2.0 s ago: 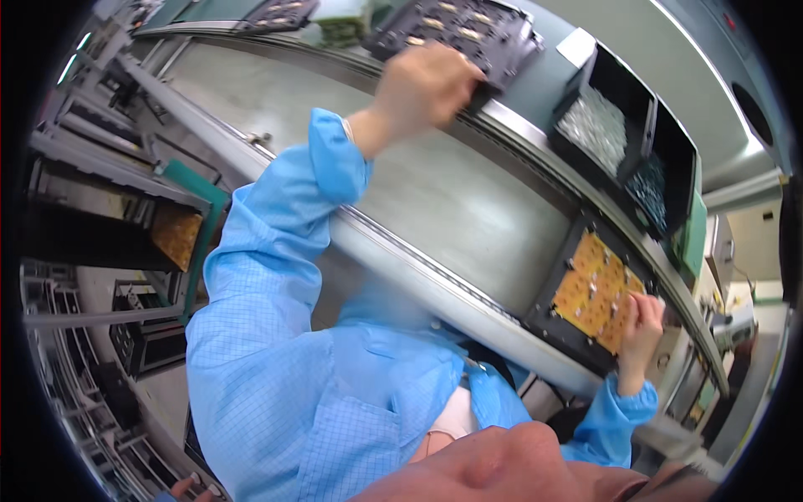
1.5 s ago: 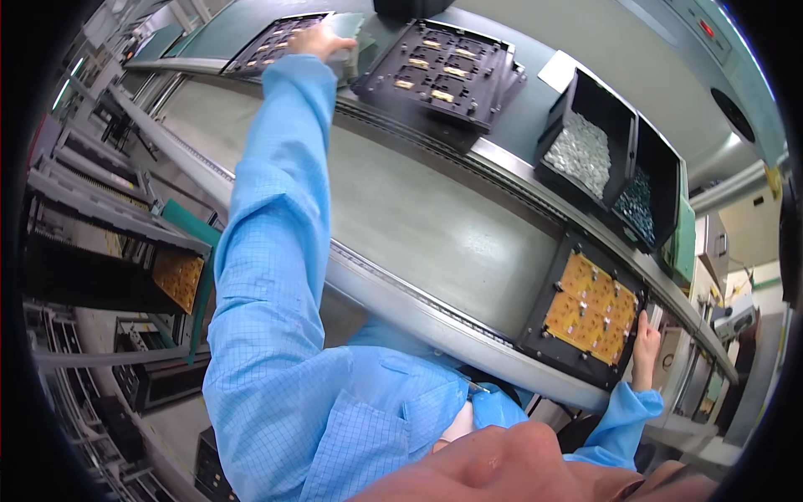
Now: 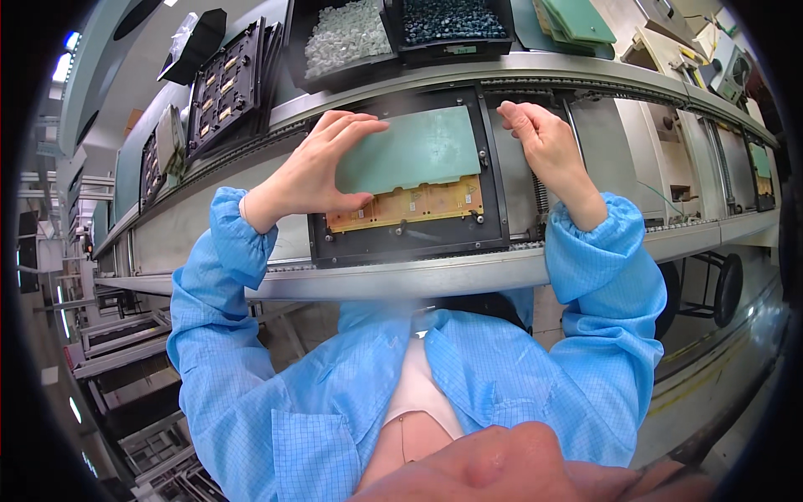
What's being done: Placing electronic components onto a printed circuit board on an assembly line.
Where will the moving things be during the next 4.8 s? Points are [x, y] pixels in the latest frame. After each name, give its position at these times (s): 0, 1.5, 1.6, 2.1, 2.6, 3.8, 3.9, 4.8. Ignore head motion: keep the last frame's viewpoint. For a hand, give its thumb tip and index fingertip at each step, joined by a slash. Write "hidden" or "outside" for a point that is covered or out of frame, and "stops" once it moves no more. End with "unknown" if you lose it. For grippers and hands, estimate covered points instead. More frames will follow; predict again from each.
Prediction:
green cover plate: [409, 151] [406, 155] [406, 156] [410, 153] [405, 151] [397, 155] [618, 151] [618, 151]
black carrier tray with circuit board: [406, 182] [406, 182] [406, 182] [406, 182] [406, 182] [406, 182] [416, 171] [613, 152]
black carrier tray with beige pads: [226, 85] [226, 85] [226, 85] [226, 85] [226, 85] [226, 85] [226, 85] [246, 90]
left hand: [361, 192]/[389, 127] [414, 123]/[400, 120] [417, 122]/[400, 120] [379, 201]/[388, 134] [366, 200]/[382, 143] [336, 177]/[329, 151] [321, 176]/[319, 160] [239, 122]/[213, 151]
right hand: [507, 106]/[504, 110] [476, 193]/[474, 118] [475, 192]/[475, 118] [478, 188]/[478, 118] [487, 171]/[483, 119] [436, 195]/[424, 167] [386, 238]/[364, 203] [550, 191]/[569, 192]

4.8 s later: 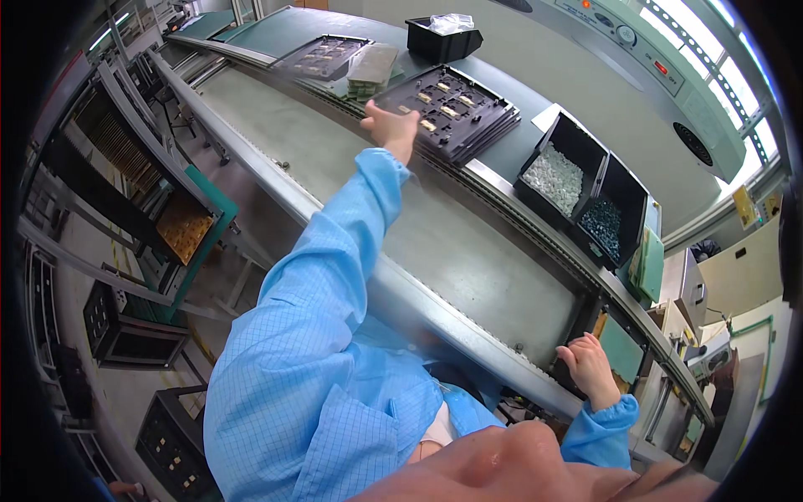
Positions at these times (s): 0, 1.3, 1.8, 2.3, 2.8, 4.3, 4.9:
black carrier tray with circuit board: [607, 351] [666, 409] stops
black carrier tray with beige pads: [444, 105] [489, 274] [522, 257] [577, 331] stops
stack of black carrier trays: [173, 454] [173, 454] [173, 454] [173, 454] [173, 440] [170, 441] [153, 416]
left hand: [412, 115]/[369, 104] [454, 227]/[457, 199] [437, 196]/[427, 166] [187, 450]/[175, 459] [190, 468]/[206, 471] [213, 476]/[225, 470] outside/[210, 494]
right hand: [560, 350]/[566, 358] [545, 308]/[536, 307] [572, 290]/[571, 281] [483, 203]/[480, 182] [220, 308]/[214, 311] [153, 408]/[168, 395] [174, 374]/[191, 344]

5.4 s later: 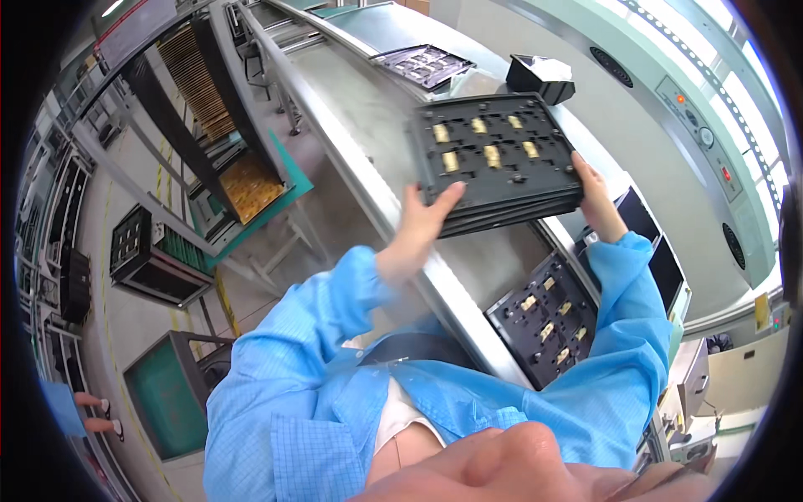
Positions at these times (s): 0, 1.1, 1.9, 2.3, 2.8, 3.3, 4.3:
stack of black carrier trays: [494, 158] [566, 174] stops
cart with green top: [173, 395] [221, 378] [213, 368] [213, 368] hidden hidden hidden
yellow circuit board panel: [251, 188] [251, 188] [251, 188] [251, 188] [277, 206] [528, 390] [574, 348]
left hand: [459, 185]/[431, 184] [301, 387]/[299, 393] [283, 298]/[283, 295] [268, 196]/[284, 201] [264, 203]/[275, 202] [406, 326]/[414, 318] [557, 293]/[560, 289]
right hand: [577, 151]/[562, 157] [499, 168]/[495, 161] [486, 298]/[486, 295] [546, 367]/[545, 362] [554, 386]/[551, 383] [544, 366]/[550, 346] [578, 321]/[583, 312]

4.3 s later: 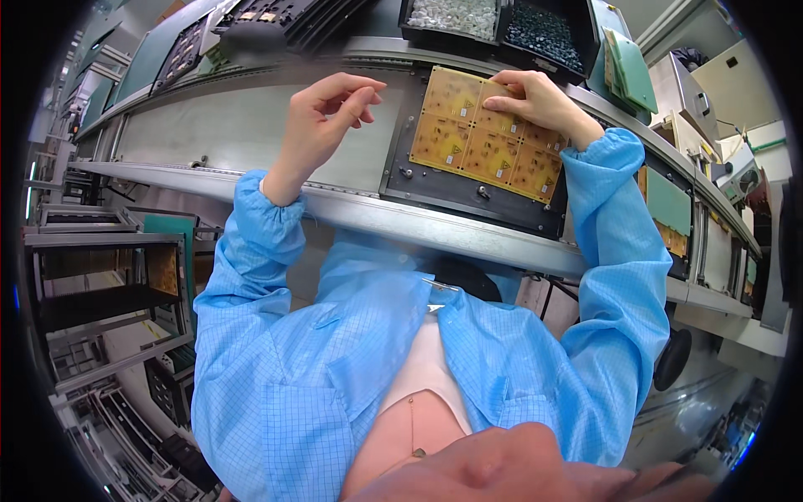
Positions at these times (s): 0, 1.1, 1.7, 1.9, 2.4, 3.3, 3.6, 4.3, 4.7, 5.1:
black carrier tray with beige pads: [479, 157] [532, 88] [405, 181] [358, 239] [354, 113] [442, 149] [424, 152] [428, 159] [405, 134] [442, 150]
yellow circuit board panel: [489, 133] [618, 287] [594, 362] [620, 350] [555, 285] [586, 220] [585, 147] outside outside outside
left hand: [369, 94]/[380, 87] [345, 80]/[349, 44] [312, 184]/[338, 167] [282, 239]/[303, 219] [225, 89]/[236, 57] [355, 125]/[364, 129] [340, 131]/[348, 135] [344, 142]/[352, 144] [294, 144]/[307, 130] [330, 120]/[342, 108]
right hand: [488, 103]/[492, 89] [666, 225]/[633, 221] [657, 290]/[636, 293] [677, 276]/[646, 280] [574, 186]/[543, 162] [566, 187]/[551, 166] [629, 95]/[614, 111] outside [537, 158]/[535, 136] [541, 166]/[531, 145]

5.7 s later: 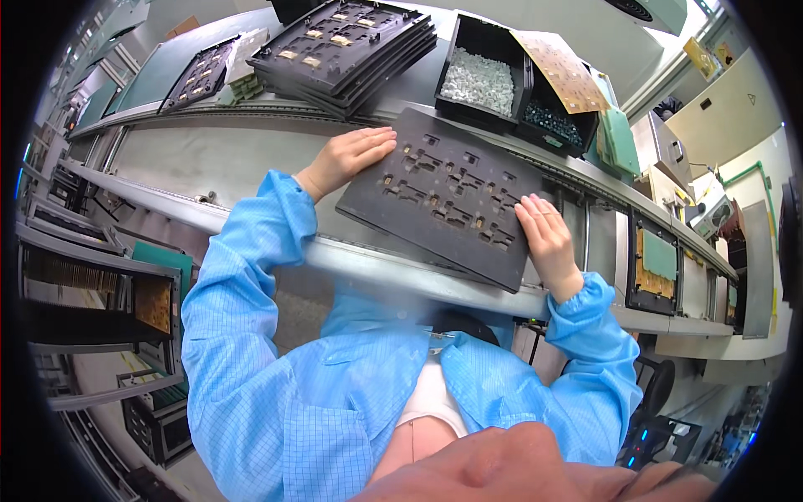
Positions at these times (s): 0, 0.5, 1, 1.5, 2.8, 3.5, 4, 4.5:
black carrier tray with beige pads: [442, 195] [482, 189] [473, 213] [477, 208] [493, 214] stops
yellow circuit board panel: [561, 70] [561, 70] [561, 70] [561, 70] [581, 83] [517, 165] [483, 203] [485, 212]
left hand: [376, 157]/[392, 142] [387, 186]/[395, 138] [398, 193]/[402, 170] [396, 194]/[401, 170] [396, 170]/[403, 161] [507, 122]/[510, 111] [487, 161]/[486, 157] [486, 178]/[492, 165]
right hand: [532, 230]/[525, 209] [558, 225]/[556, 200] [541, 229]/[532, 217] [558, 225]/[562, 205] [579, 97]/[571, 97] [573, 209]/[556, 202] [570, 234]/[558, 227] [554, 244]/[552, 233]

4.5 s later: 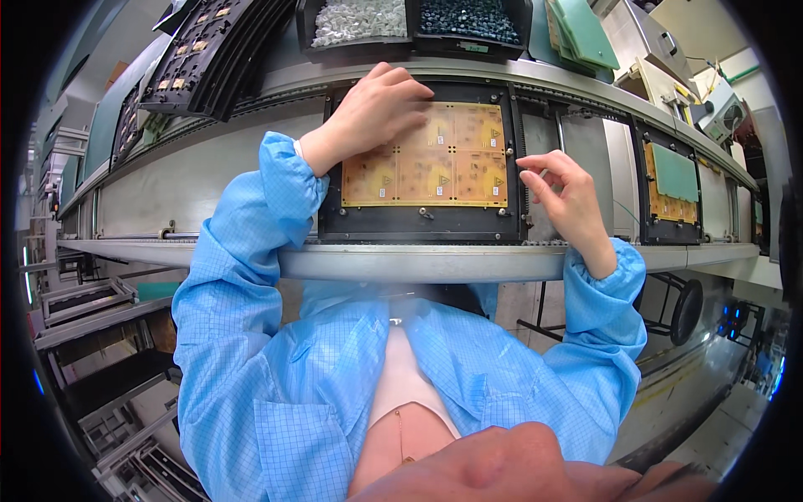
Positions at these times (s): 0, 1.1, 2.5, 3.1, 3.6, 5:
yellow circuit board panel: [425, 154] [434, 150] [434, 150] [434, 150] [434, 150] [443, 151]
left hand: [421, 112]/[424, 95] [353, 204]/[349, 195] [450, 204]/[427, 204] [453, 205]/[431, 206] [363, 98]/[355, 93] [377, 141]/[359, 139]
right hand: [526, 176]/[522, 162] [539, 209]/[535, 197] [525, 113]/[523, 102] [517, 103]/[528, 103] [471, 90]/[475, 80] [535, 115]/[548, 134]

